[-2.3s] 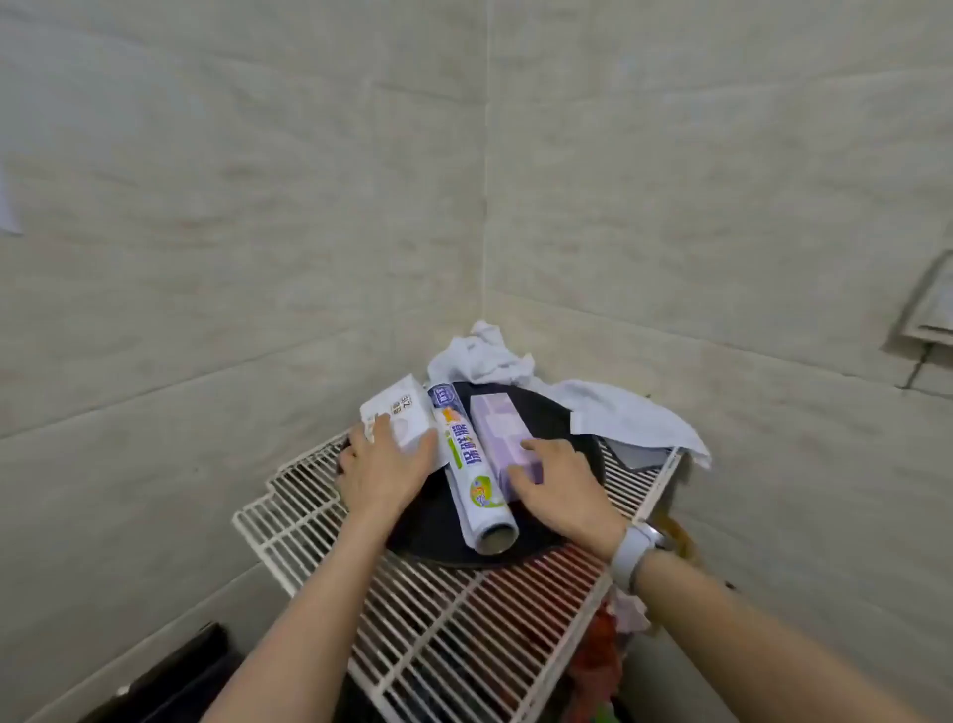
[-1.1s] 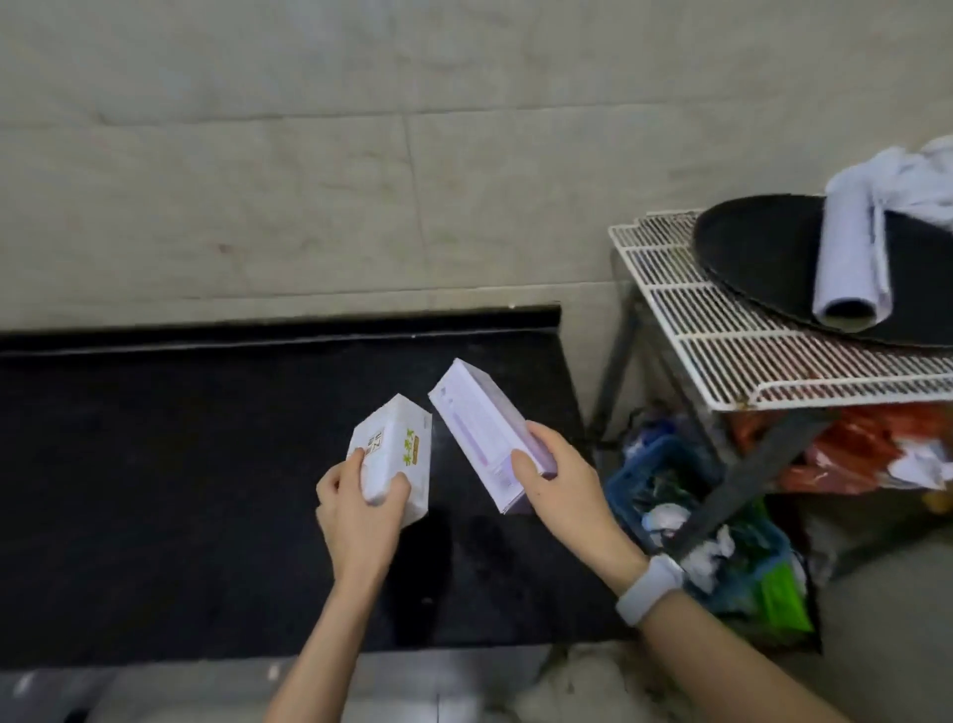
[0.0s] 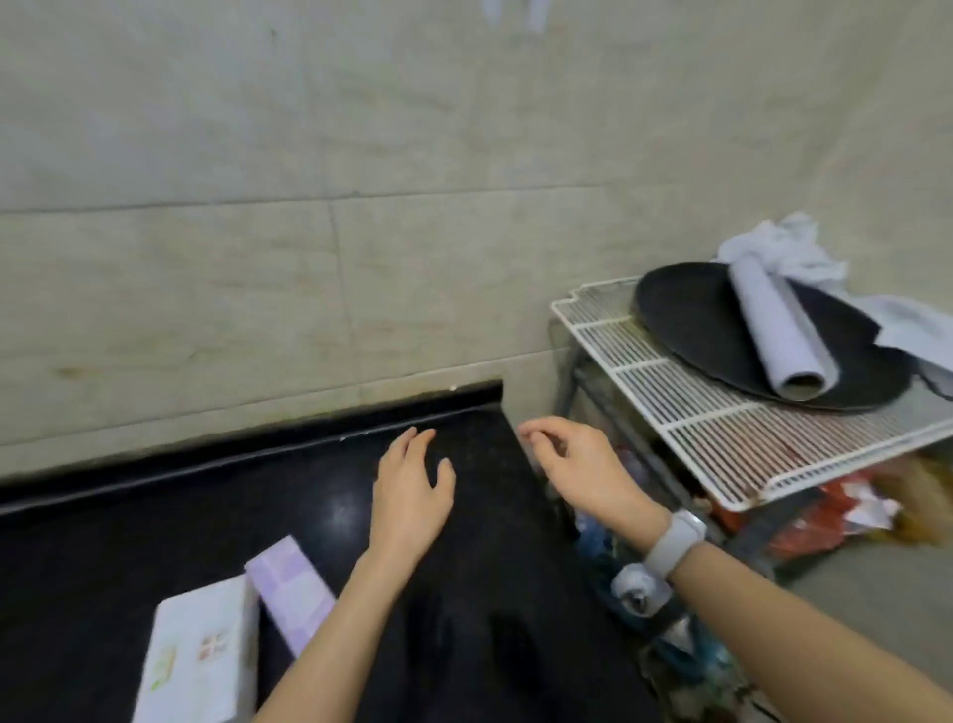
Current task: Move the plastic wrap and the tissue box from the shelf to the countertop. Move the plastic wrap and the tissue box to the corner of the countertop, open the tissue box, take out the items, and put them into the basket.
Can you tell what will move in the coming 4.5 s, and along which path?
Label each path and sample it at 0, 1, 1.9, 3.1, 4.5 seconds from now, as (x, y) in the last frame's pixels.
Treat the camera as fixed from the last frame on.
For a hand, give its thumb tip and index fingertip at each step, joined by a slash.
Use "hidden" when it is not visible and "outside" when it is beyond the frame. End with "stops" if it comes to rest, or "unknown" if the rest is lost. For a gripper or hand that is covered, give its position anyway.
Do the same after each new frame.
firm white tissue pack: (200, 656) hidden (190, 639) outside hidden
purple cardboard box: (295, 596) (295, 596) (295, 596) outside hidden
thick pale lilac plastic wrap roll: (779, 325) (771, 271) (325, 526) (270, 601) hidden
printed white paper wrapper: (779, 325) (771, 271) (325, 526) (270, 601) hidden
left hand: (443, 461)/(429, 430) (659, 356)/(646, 329) (246, 654)/(190, 620) outside unknown
right hand: (532, 435)/(513, 430) (764, 332)/(773, 276) (384, 605)/(369, 540) outside unknown

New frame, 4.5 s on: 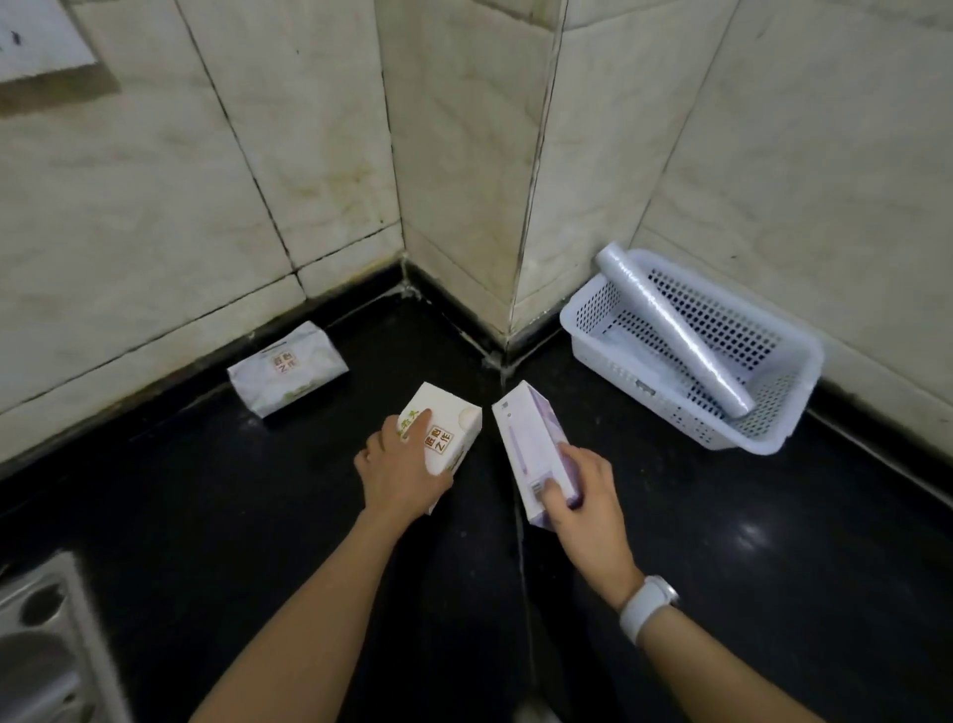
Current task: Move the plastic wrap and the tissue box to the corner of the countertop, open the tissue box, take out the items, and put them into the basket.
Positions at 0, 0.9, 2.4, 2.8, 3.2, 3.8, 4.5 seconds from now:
purple cardboard box: (536, 452) (576, 494) (526, 519) (522, 520) (527, 520) (524, 522) (535, 515)
bundle of clear blue zip bags: hidden hidden hidden (540, 523) (540, 523) (540, 523) (604, 459)
left hand: (451, 467)/(421, 404) (555, 504)/(543, 427) (492, 453)/(497, 450) (487, 459)/(483, 442) (530, 529)/(522, 489) (535, 553)/(535, 462) (562, 501)/(553, 428)
right hand: (544, 474)/(558, 440) (652, 494)/(651, 464) (572, 545)/(560, 504) (554, 558)/(552, 552) (574, 571)/(551, 562) (553, 531)/(537, 485) (629, 434)/(627, 435)

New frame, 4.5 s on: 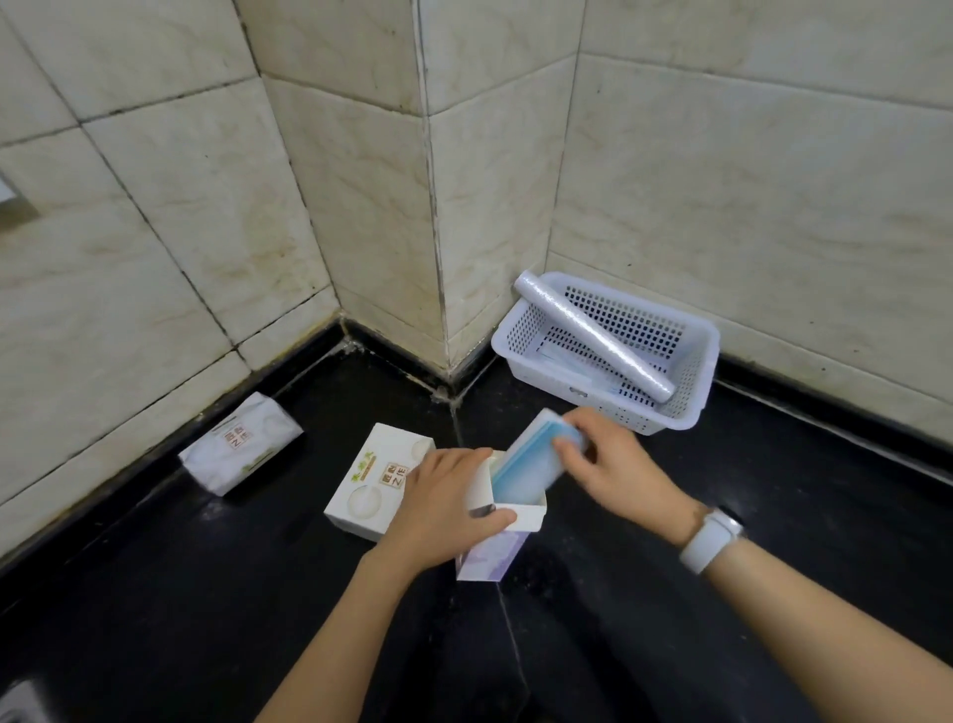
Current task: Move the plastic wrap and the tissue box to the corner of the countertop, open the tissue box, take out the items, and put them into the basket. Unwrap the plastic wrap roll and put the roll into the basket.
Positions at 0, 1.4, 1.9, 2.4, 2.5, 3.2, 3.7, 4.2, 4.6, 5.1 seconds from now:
firm white tissue pack: (378, 479) (378, 479) (378, 479) (382, 479) (383, 475) (421, 468) (331, 365) (319, 368) stops
purple cardboard box: (499, 529) (536, 470) stops
bundle of clear blue zip bags: (533, 459) (562, 372) stops
left hand: (512, 508)/(494, 444) (538, 373)/(532, 364) (534, 379)/(530, 365) (441, 457)/(388, 417) (427, 470)/(368, 430) (440, 488)/(411, 424) (343, 385)/(326, 350) (390, 414)/(368, 381) (508, 561)/(498, 525) outside
right hand: (553, 434)/(552, 435) (587, 383)/(585, 372) (608, 382)/(572, 367) (541, 431)/(523, 407) (532, 454)/(512, 428) (512, 482)/(503, 467) (496, 457)/(496, 450) (506, 455)/(502, 446) (605, 554)/(591, 528) outside

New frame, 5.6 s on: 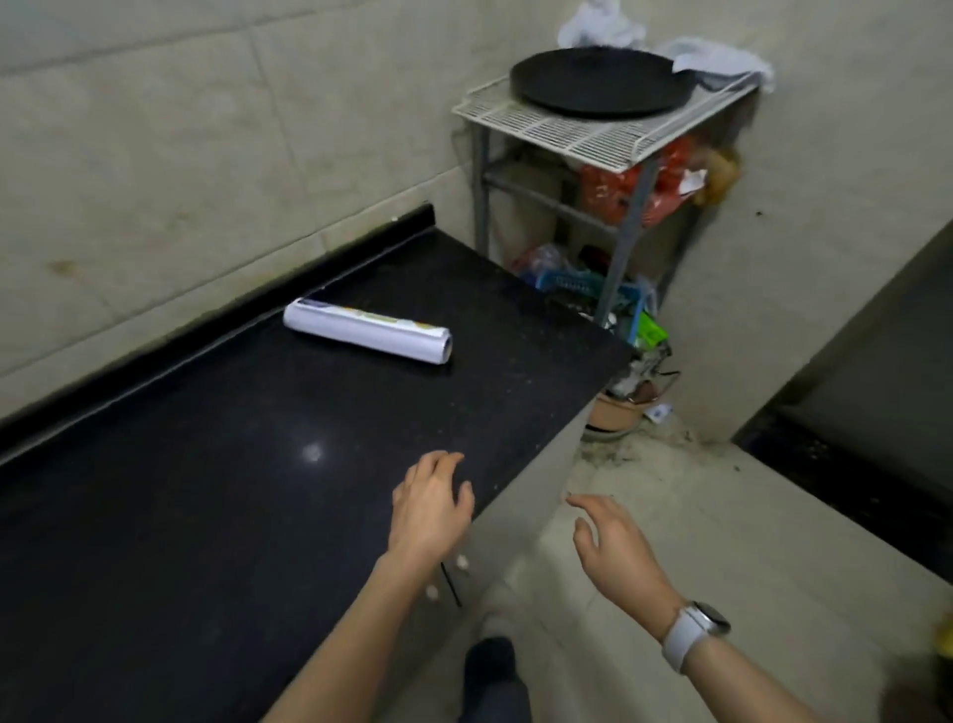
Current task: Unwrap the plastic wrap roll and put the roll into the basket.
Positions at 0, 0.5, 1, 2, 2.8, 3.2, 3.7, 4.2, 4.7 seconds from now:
thick pale lilac plastic wrap roll: (368, 329) (371, 323) (424, 256) (399, 619) outside outside outside outside outside
printed white paper wrapper: (368, 329) (371, 325) (421, 267) outside outside outside outside stops
left hand: (465, 478)/(456, 446) (414, 345)/(424, 316) (453, 237)/(435, 228) outside unknown
right hand: (580, 522)/(569, 496) (540, 337)/(529, 332) (449, 207)/(437, 212) (273, 578)/(293, 574) outside outside outside outside outside

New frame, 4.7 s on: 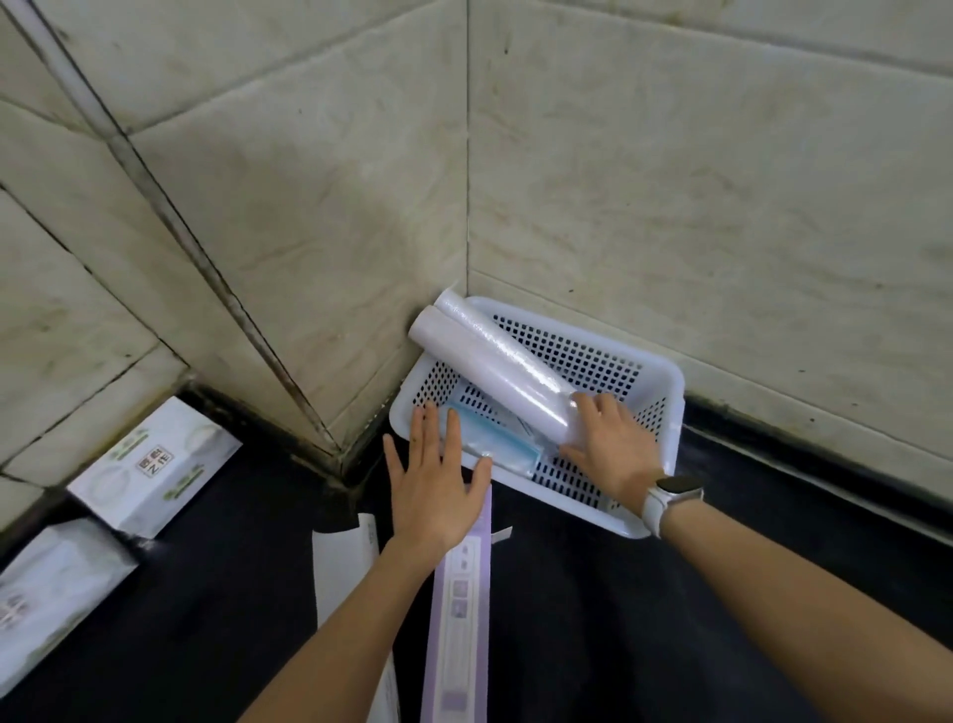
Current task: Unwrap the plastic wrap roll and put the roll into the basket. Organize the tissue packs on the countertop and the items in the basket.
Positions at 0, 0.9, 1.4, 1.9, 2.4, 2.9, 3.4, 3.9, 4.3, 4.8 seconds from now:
firm white tissue pack: (155, 467) (155, 467) (155, 467) (155, 467) (168, 475) stops
thick pale lilac plastic wrap roll: (499, 377) (484, 406) (484, 406) (484, 406) (484, 406) (484, 406) (484, 406) (475, 396) (492, 378) (541, 305)
crumpled white tissue pack: (51, 599) (51, 599) (6, 610) (131, 446) (136, 430) stops
left hand: (485, 451)/(445, 400) outside outside (66, 564)/(30, 537) (122, 509)/(78, 490) (163, 557)/(151, 522) (468, 468)/(450, 418) (486, 445)/(461, 420) (499, 434)/(480, 379) (494, 439)/(480, 388)
right hand: (558, 440)/(573, 395) (130, 605)/(131, 580) (42, 566)/(47, 573) (165, 413)/(158, 428) (188, 423)/(156, 420) (237, 488)/(220, 476) (582, 471)/(553, 462) (521, 455)/(530, 402) (537, 433)/(550, 387) (569, 376)/(593, 338)

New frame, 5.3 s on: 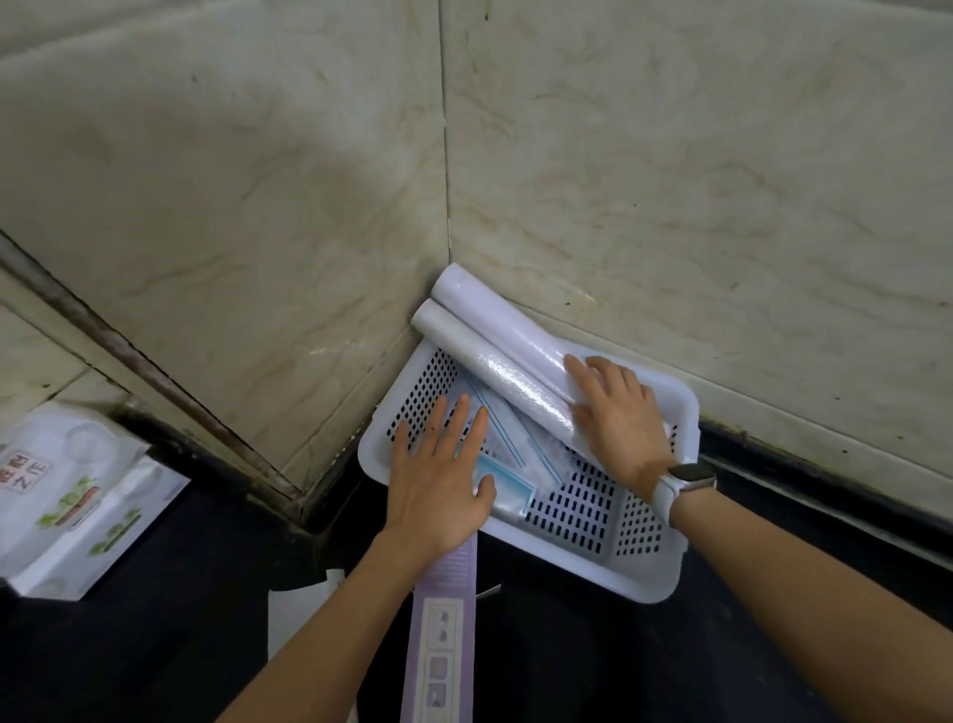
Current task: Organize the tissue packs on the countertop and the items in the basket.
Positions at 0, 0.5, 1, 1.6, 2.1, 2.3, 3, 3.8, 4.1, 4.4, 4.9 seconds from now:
thick pale lilac plastic wrap roll: (521, 340) (521, 353) (537, 367) stops
printed white paper wrapper: (304, 641) (304, 641) (304, 641) (304, 641) (304, 641) (304, 641) (304, 641) (304, 641) (304, 641) (304, 641) outside
bundle of clear blue zip bags: (515, 435) (515, 435) (515, 435) (515, 435) (495, 437) (495, 438) (500, 445) (471, 470) stops
left hand: (490, 465)/(481, 397) (490, 463)/(478, 396) (445, 461)/(430, 417) (436, 465)/(430, 434) (434, 465)/(431, 434) (434, 463)/(431, 434) (434, 467)/(417, 412) (452, 464)/(444, 446) (432, 476)/(420, 479) (385, 534)/(374, 491) outside/(278, 681)
right hand: (574, 405)/(573, 359) (542, 457)/(543, 377) (574, 497)/(533, 445) (557, 494)/(536, 470) (535, 488)/(549, 462) (537, 477)/(550, 459) (534, 469)/(525, 468) (509, 507)/(464, 474) (499, 496)/(474, 462) (507, 551)/(481, 517) outside/(429, 657)

